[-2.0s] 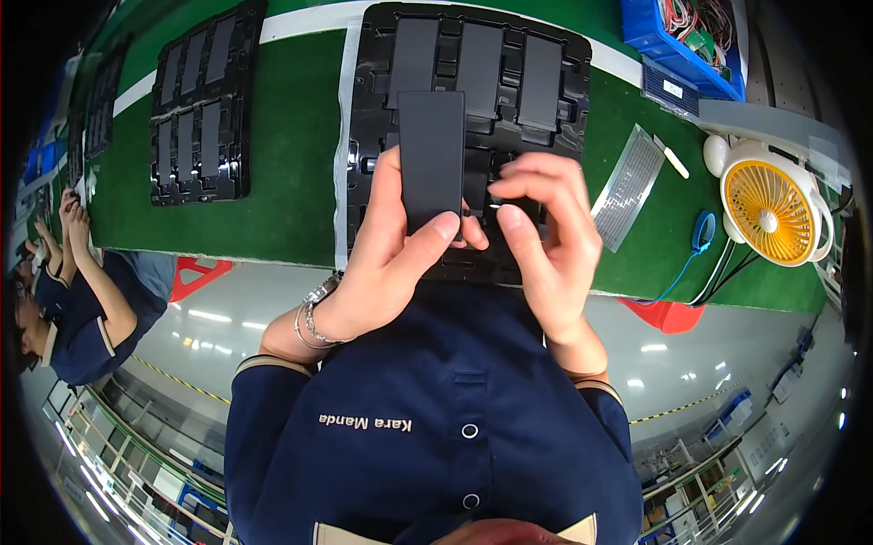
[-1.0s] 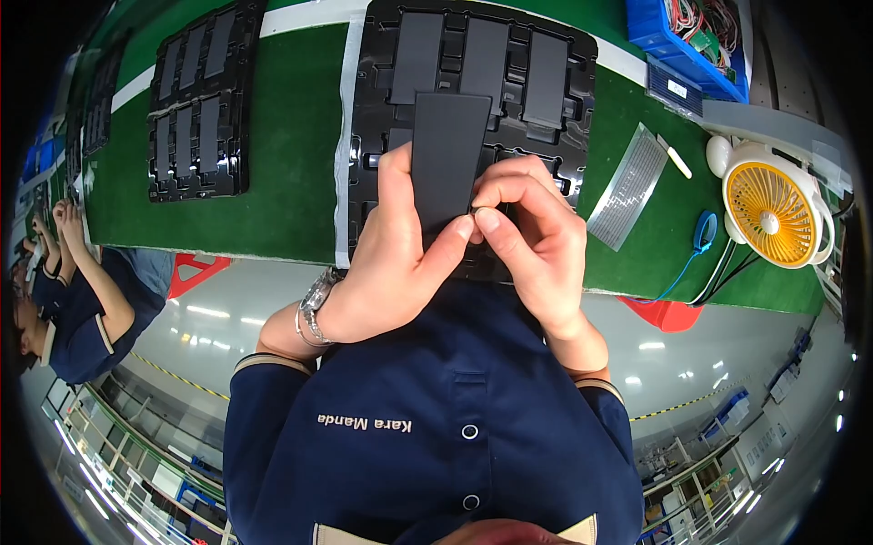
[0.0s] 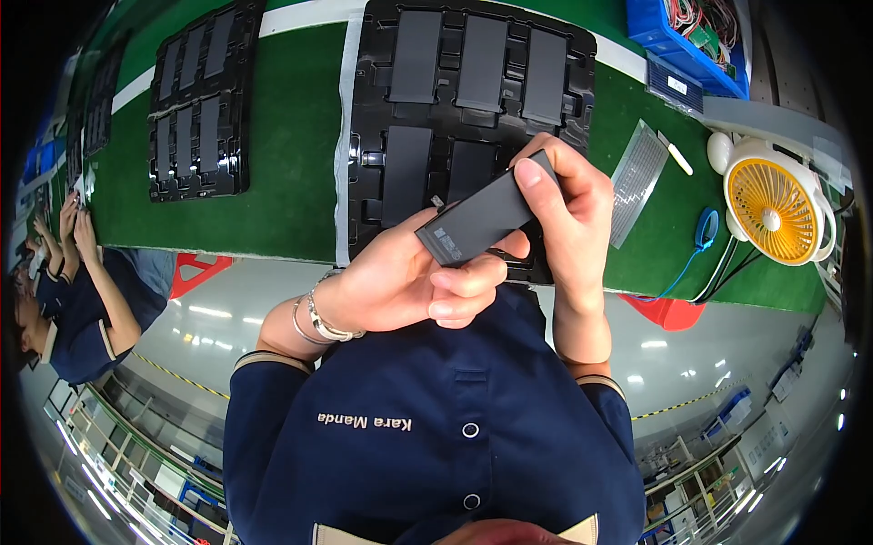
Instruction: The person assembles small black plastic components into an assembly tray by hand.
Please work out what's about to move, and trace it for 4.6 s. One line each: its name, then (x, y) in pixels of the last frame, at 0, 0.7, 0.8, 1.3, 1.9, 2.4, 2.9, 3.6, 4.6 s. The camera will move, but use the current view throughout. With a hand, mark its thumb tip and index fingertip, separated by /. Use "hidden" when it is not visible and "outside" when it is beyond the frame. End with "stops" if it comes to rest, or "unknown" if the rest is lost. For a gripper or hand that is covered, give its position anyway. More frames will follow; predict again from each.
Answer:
flat black rectangular battery: (491, 210) (572, 178) (548, 193) (525, 211) stops
left hand: (467, 208)/(526, 255) (420, 210)/(420, 145) (399, 208)/(401, 146) (397, 225)/(408, 156) (409, 214)/(412, 162) (396, 205)/(375, 152) (378, 192)/(339, 135) (168, 162)/(166, 140) (157, 156)/(150, 152)
right hand: (512, 165)/(523, 190) (586, 171)/(585, 129) (566, 177)/(559, 138) (530, 178)/(527, 133) (517, 199)/(519, 153) (528, 194)/(522, 162) (548, 184)/(562, 146) (592, 169)/(598, 142) (465, 102)/(450, 64)

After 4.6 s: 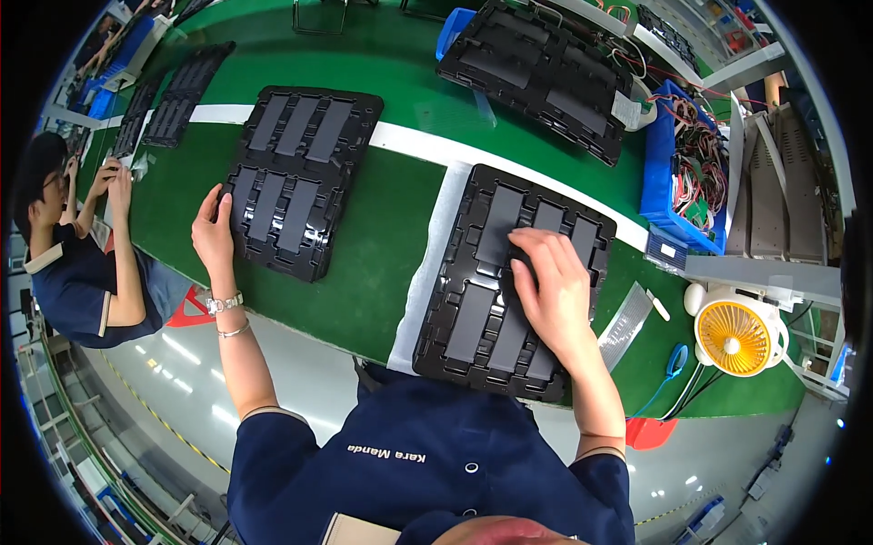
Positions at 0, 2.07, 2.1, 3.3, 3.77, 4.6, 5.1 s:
flat black rectangular battery: (499, 225) (506, 255) (506, 255) (479, 220) (509, 229) stops
flat black rectangular battery: (546, 226) (546, 226) (546, 226) (546, 226) (551, 239) (518, 252) (523, 256)
black plastic tray of batteries: (296, 174) (316, 179) stops
left hand: (225, 195)/(217, 186) (512, 303)/(504, 243) (512, 302)/(503, 242) (462, 242)/(472, 202) (498, 257)/(499, 253) (510, 293)/(517, 263) (518, 302)/(511, 260)
right hand: (521, 264)/(521, 236) (526, 298)/(522, 300) (525, 298)/(523, 300) (529, 263)/(542, 214) (559, 253)/(568, 240) (536, 291)/(532, 294) (525, 299)/(528, 296)

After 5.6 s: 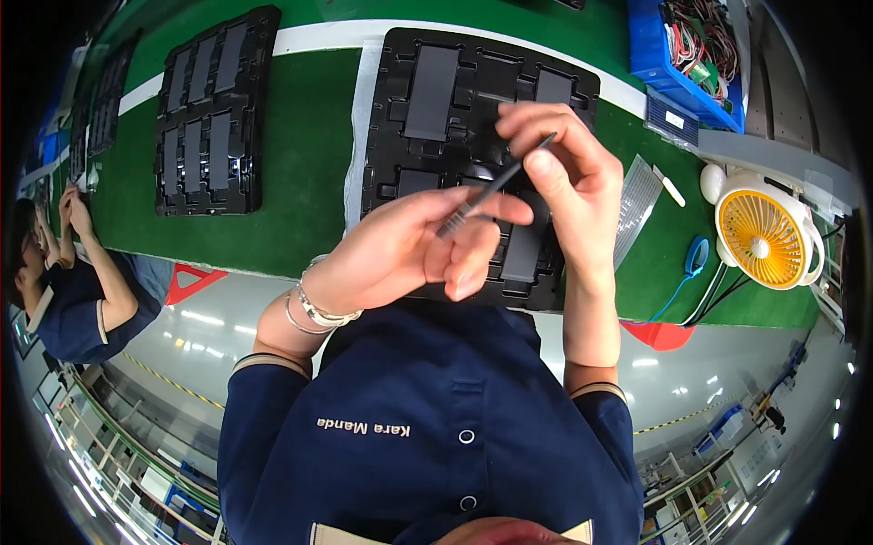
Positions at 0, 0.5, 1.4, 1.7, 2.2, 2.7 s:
flat black rectangular battery: (496, 185) (475, 137) (496, 104) hidden hidden hidden
flat black rectangular battery: (552, 98) (554, 106) (556, 118) (495, 127) (462, 122) (476, 129)
left hand: (461, 187)/(525, 217) (450, 168)/(468, 144) (459, 172)/(484, 171) (454, 154)/(484, 137) (472, 183)/(469, 134) (475, 194)/(455, 130)
right hand: (516, 151)/(520, 139) (510, 114)/(497, 69) (568, 133)/(574, 110) (504, 193)/(509, 181) (491, 178)/(488, 179) (487, 186)/(491, 180)

